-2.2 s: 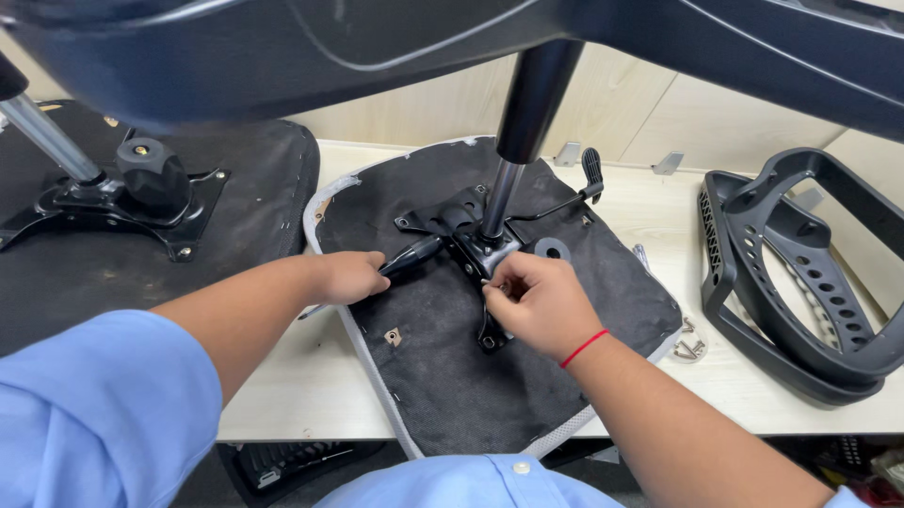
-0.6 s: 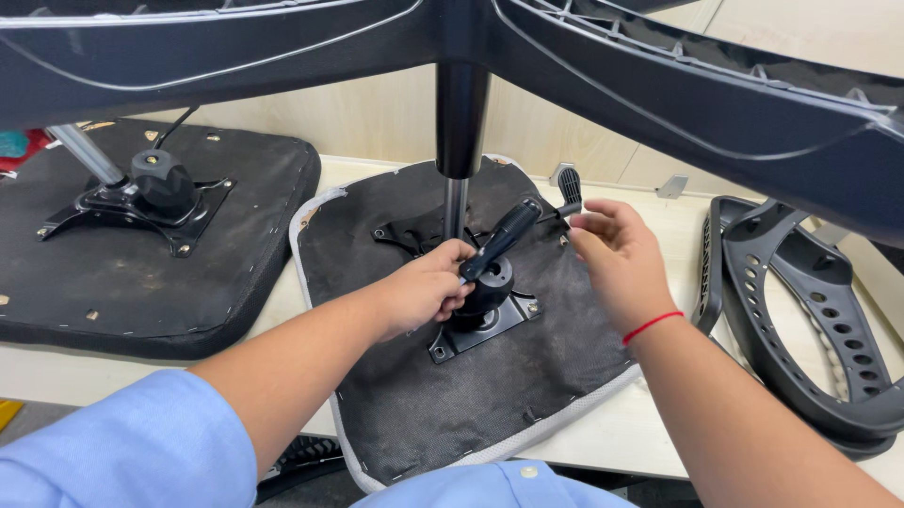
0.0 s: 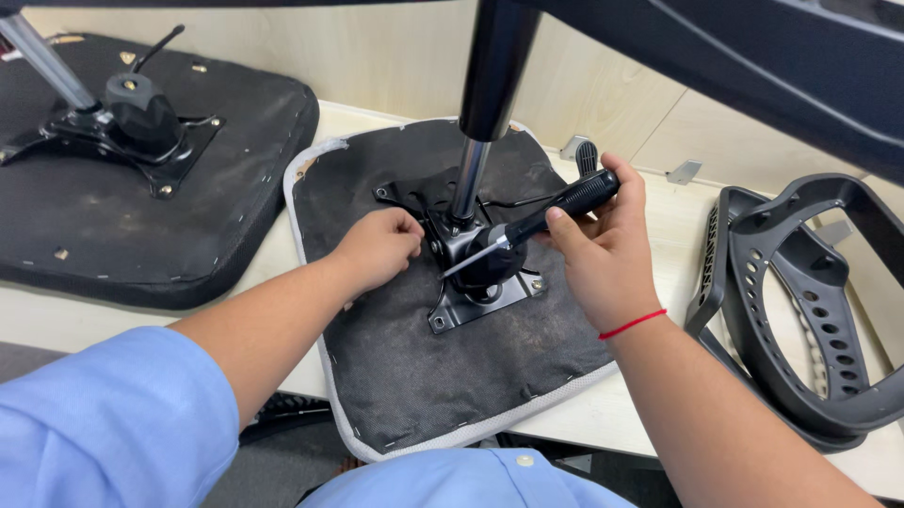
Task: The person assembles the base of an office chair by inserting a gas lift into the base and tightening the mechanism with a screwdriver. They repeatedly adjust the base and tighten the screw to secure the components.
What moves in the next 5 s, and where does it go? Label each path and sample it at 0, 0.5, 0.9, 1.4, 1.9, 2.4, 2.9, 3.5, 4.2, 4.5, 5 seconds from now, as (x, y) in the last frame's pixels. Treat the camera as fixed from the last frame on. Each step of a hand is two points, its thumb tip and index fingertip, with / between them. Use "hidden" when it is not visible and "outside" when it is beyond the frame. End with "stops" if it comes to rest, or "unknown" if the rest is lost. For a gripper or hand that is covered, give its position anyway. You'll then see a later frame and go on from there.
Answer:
black-handled screwdriver: (528, 227) (519, 249) (569, 234) (632, 205) (619, 227) (608, 241) (598, 237) (577, 228) (565, 234) stops
black chair seat with gray trim and tilt mechanism: (459, 279) (459, 279) (459, 279) (472, 276) (498, 270) (498, 270) (502, 271) (490, 264) (495, 251) (493, 252) (482, 256)
black five-star chair base with gas lift: (511, 6) (511, 6) (511, 6) outside outside outside stops
left hand: (420, 241)/(425, 240) (429, 320)/(425, 291) (496, 131)/(513, 126) outside/(681, 4) (661, 10)/(683, 63) (516, 339)/(530, 300) (521, 345)/(531, 305) (478, 310)/(447, 278) (506, 281)/(482, 222) (501, 282)/(481, 227) (494, 286)/(471, 223)
right hand: (554, 215)/(597, 158) (539, 234)/(586, 175) (601, 214)/(660, 167) (673, 192)/(742, 157) (632, 222)/(686, 174) (618, 230)/(668, 172) (600, 232)/(631, 166) (575, 189)/(590, 189) (564, 189)/(572, 190) stops

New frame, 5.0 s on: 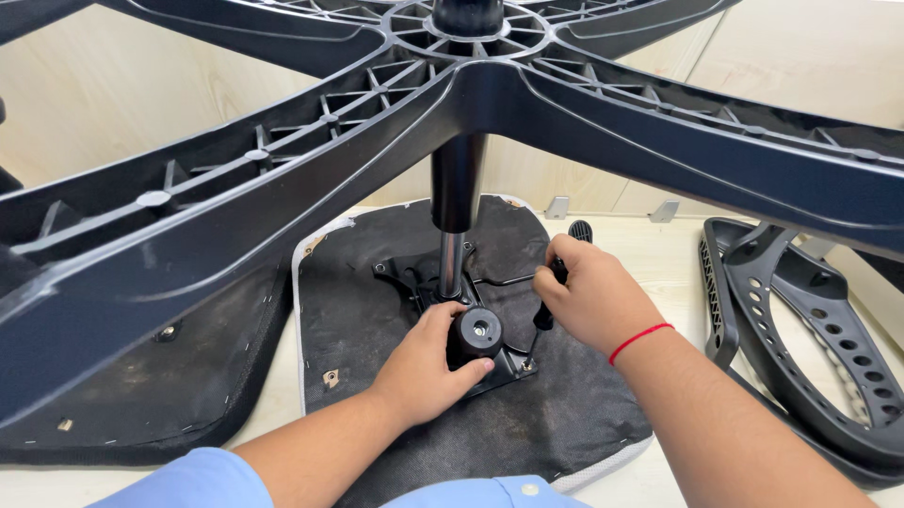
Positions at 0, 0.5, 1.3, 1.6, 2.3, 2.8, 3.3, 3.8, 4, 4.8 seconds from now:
black-handled screwdriver: (545, 313) (538, 322) (540, 324) (542, 323) (553, 327) (563, 318) (562, 331) (546, 316) (545, 311) (537, 314)
left hand: (487, 365)/(458, 306) (475, 358)/(476, 301) (489, 352)/(486, 310) (491, 349)/(493, 300) (489, 344)/(490, 298) (503, 341)/(485, 301) (527, 357)/(515, 328) (544, 338)/(538, 310) (545, 336)/(538, 317) (545, 328)/(547, 293)
right hand: (535, 269)/(545, 270) (523, 275)/(539, 274) (523, 293)/(532, 285) (546, 304)/(518, 274) (553, 297)/(554, 272) (570, 279)/(569, 260) (557, 294)/(566, 291) (566, 293)/(554, 271) (550, 288)/(566, 284) (541, 284)/(548, 262)

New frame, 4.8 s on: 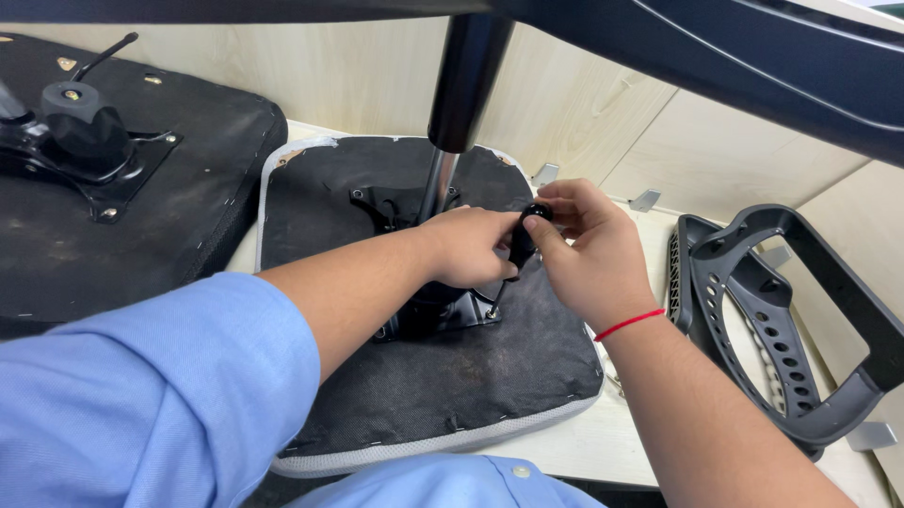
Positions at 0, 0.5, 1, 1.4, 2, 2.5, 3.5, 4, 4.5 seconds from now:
left hand: (522, 273)/(528, 240) (516, 279)/(520, 253) (514, 278)/(530, 249) (517, 288)/(512, 260) (520, 297)/(513, 261) (516, 279)/(517, 262) (523, 291)/(506, 266) (525, 274)/(529, 249) (520, 274)/(526, 256)
right hand: (528, 222)/(538, 201) (526, 220)/(533, 211) (530, 226)/(541, 222) (538, 239)/(541, 221) (514, 233)/(532, 221) (529, 225)/(551, 216) (527, 223)/(532, 214) (546, 227)/(539, 203) (547, 219)/(540, 203)

